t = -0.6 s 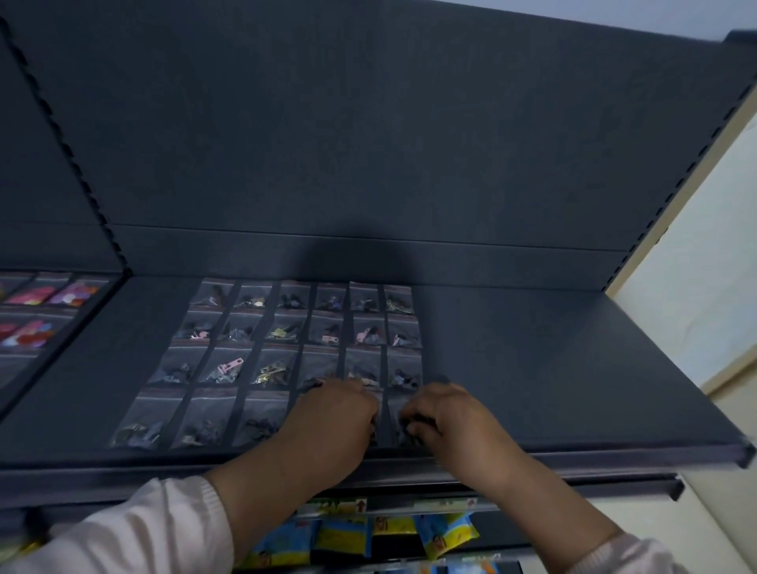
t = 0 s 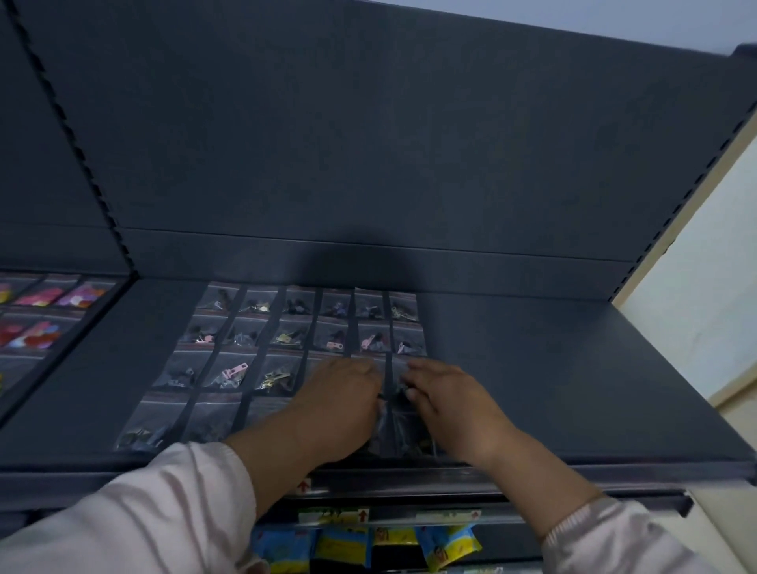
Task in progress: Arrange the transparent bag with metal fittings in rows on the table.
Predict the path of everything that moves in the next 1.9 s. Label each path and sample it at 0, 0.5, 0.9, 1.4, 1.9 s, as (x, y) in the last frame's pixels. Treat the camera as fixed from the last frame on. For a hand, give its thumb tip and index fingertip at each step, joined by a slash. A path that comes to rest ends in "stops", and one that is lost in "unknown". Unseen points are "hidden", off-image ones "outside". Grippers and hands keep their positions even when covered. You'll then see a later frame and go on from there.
left hand: (386, 387)/(390, 376) (385, 366)/(386, 353) (398, 365)/(389, 339) (387, 365)/(379, 352) (384, 353)/(387, 322)
right hand: (406, 382)/(395, 366) (412, 368)/(397, 350) (403, 353)/(394, 346) (400, 353)/(391, 342) (401, 352)/(393, 337)

